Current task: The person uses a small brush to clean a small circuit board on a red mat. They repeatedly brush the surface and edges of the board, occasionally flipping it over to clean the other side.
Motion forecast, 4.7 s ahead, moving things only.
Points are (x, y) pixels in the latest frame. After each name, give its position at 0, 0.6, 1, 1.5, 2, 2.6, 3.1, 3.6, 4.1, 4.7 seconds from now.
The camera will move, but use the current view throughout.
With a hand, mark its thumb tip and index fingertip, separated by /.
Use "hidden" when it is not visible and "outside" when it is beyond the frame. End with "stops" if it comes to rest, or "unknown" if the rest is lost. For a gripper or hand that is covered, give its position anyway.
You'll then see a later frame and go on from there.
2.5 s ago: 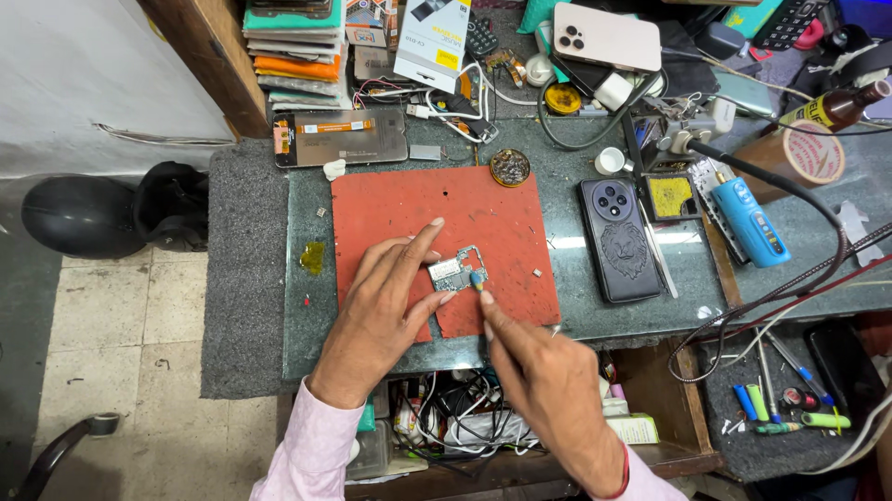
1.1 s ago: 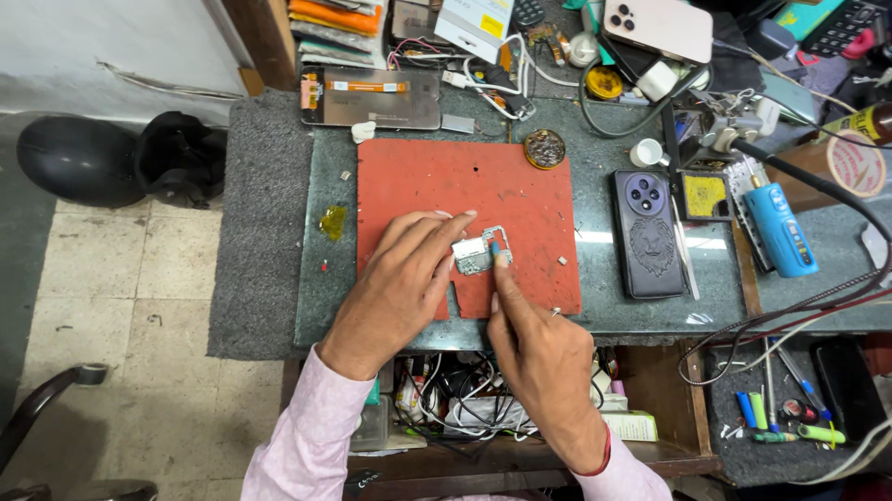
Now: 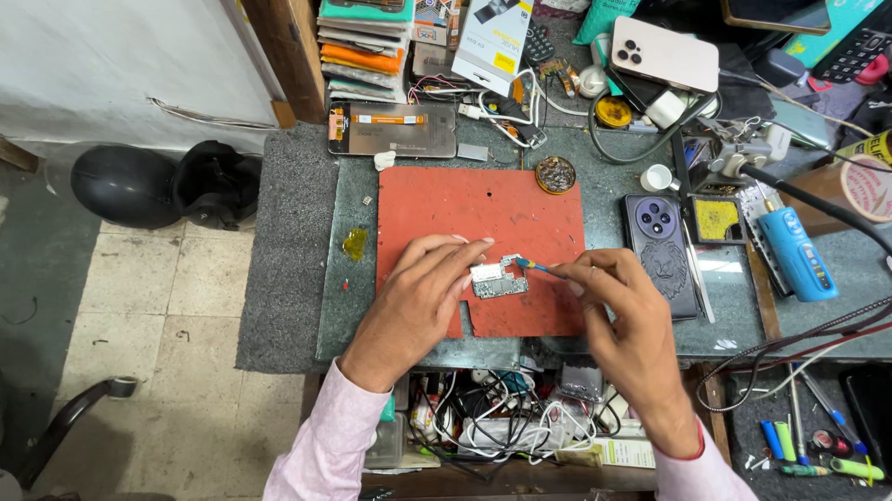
small blue and green brush: (549, 270) (530, 278) (526, 280) (527, 301) (530, 298) (529, 301) (530, 297) (528, 297) (544, 297) (537, 293)
left hand: (469, 285)/(489, 237) (468, 284)/(489, 240) (466, 285)/(489, 244) (471, 299)/(494, 260) stops
right hand: (588, 294)/(562, 265) (569, 292)/(539, 272) (557, 295)/(518, 278) (557, 317)/(507, 301) (559, 312)/(512, 301) (553, 314)/(508, 303) (566, 314)/(514, 305) (553, 309)/(509, 299) (567, 308)/(529, 303) (570, 312)/(521, 304)

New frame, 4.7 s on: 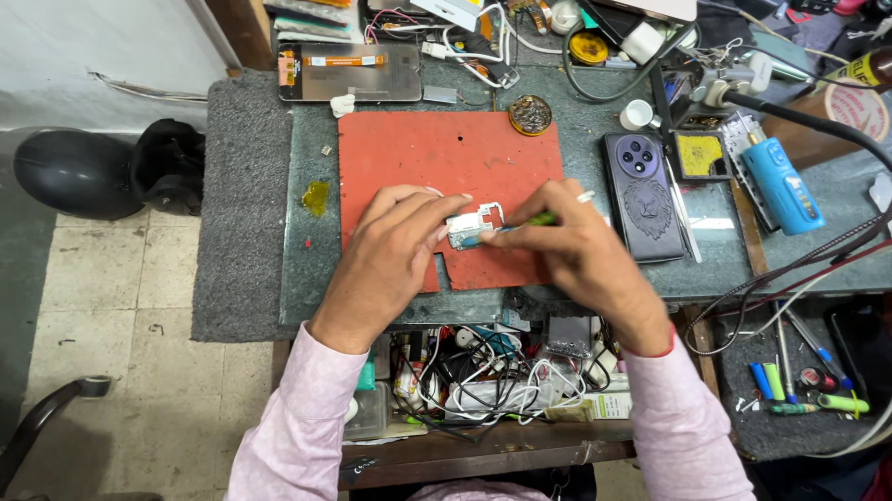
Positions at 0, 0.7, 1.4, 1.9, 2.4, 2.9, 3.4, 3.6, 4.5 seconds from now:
small blue and green brush: (507, 230) (505, 224) (501, 233) (530, 225) (534, 224) (521, 226) (530, 226) stops
right hand: (544, 249)/(491, 241) (531, 236)/(486, 231) (534, 245)/(491, 236) (552, 234)/(511, 227) (560, 236)/(516, 229) (556, 239)/(509, 226) (561, 238)/(514, 229) stops

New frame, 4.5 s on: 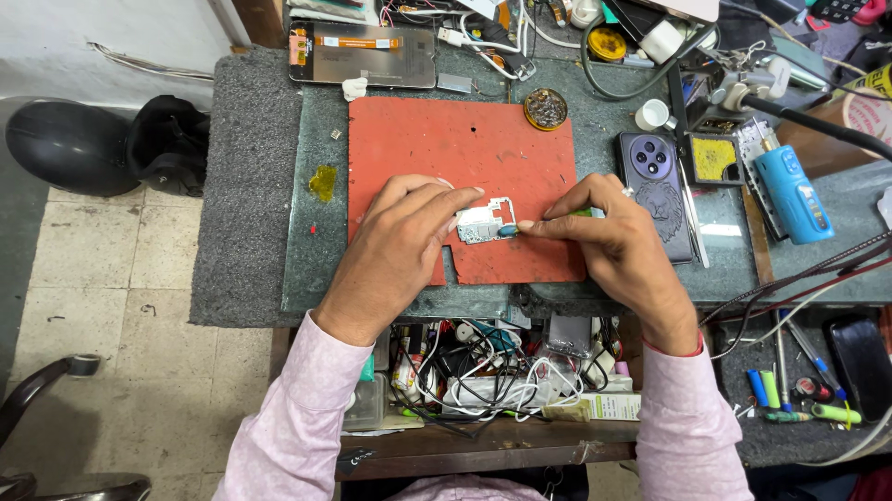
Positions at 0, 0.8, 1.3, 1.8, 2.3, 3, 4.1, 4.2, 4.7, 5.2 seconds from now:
small blue and green brush: (544, 220) (533, 228) (531, 228) (542, 219) (535, 220) (539, 210) (513, 226) (511, 227) (523, 228) (513, 228)
right hand: (570, 235)/(526, 227) (572, 248)/(521, 235) (561, 236)/(521, 231) (564, 231)/(527, 225) (562, 234)/(520, 228) (561, 225)/(516, 213) (540, 247)/(492, 233) (542, 244)/(493, 228) (548, 248)/(500, 233) (544, 250)/(495, 235)

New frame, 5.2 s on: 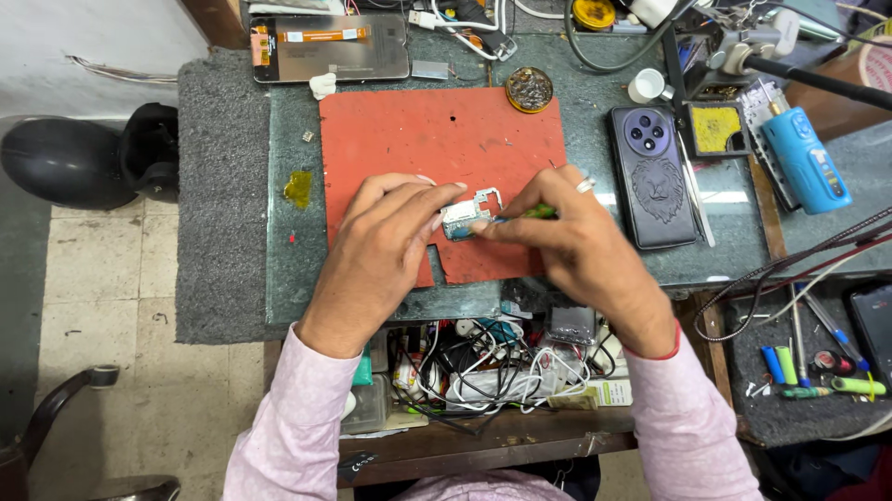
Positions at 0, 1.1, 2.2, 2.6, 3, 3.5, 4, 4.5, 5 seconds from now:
small blue and green brush: (500, 220) (504, 214) (513, 214) (529, 204) (522, 209) (535, 210) (531, 216) (523, 218) (511, 219)
right hand: (536, 240)/(481, 229) (536, 231)/(487, 223) (553, 231)/(505, 217) (556, 221)/(509, 214) (550, 218)/(502, 207) (559, 223)/(510, 213) (561, 229)/(517, 222) (563, 237)/(514, 227) (542, 233)/(503, 226)

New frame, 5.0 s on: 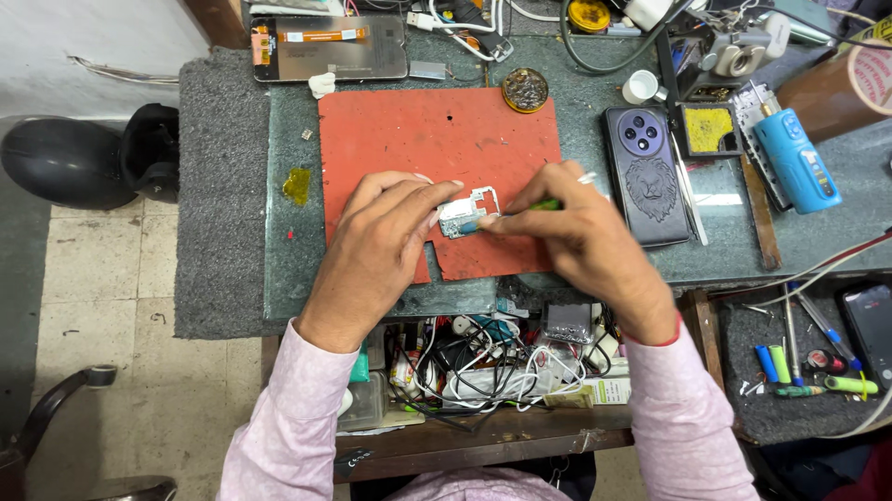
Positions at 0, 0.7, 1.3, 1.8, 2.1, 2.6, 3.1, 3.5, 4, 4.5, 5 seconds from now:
small blue and green brush: (506, 214) (501, 213) (502, 210) (504, 218) (503, 218) (500, 237) (498, 243) (483, 231) (486, 231) (492, 242) (484, 244)
left hand: (429, 228)/(453, 185) (432, 225)/(454, 181) (430, 225)/(454, 183) (433, 225)/(457, 183) (431, 223)/(454, 183) (454, 239)/(450, 185) (449, 259)/(471, 190) (460, 264)/(463, 180) (461, 263)/(461, 184) (458, 264)/(463, 190) (456, 263)/(464, 190)
right hand: (537, 228)/(498, 221) (535, 232)/(483, 221) (523, 227)/(473, 218) (533, 239)/(479, 224) (534, 237)/(478, 222) (519, 266)/(508, 228) (507, 280)/(503, 233) (496, 279)/(486, 229) (500, 279)/(490, 227) (509, 303)/(498, 254) (502, 294)/(488, 244)

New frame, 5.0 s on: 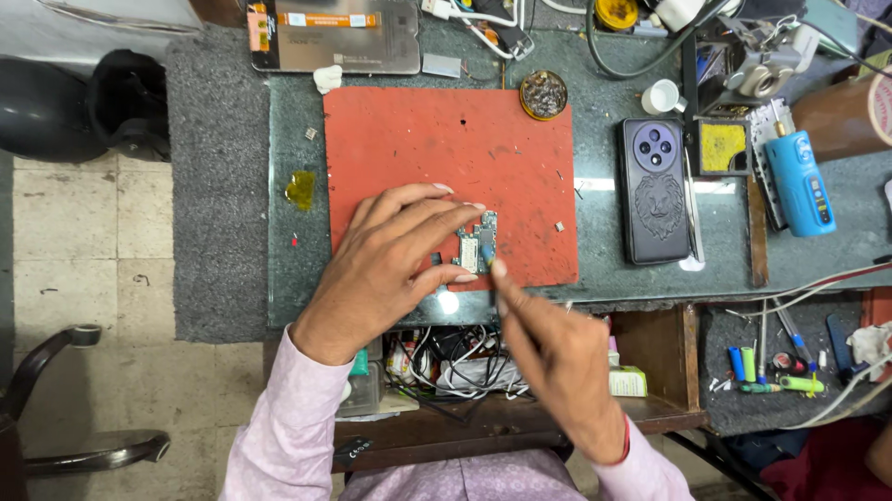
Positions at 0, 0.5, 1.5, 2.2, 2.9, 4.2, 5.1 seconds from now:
small blue and green brush: (492, 262) (491, 264) (499, 236) (490, 230) (495, 218) (488, 243) (496, 260)
right hand: (506, 311)/(497, 264) (505, 313)/(498, 264) (511, 286)/(507, 235) (501, 282)/(494, 231) (505, 273)/(498, 227) (506, 294)/(496, 242) (506, 307)/(500, 258)

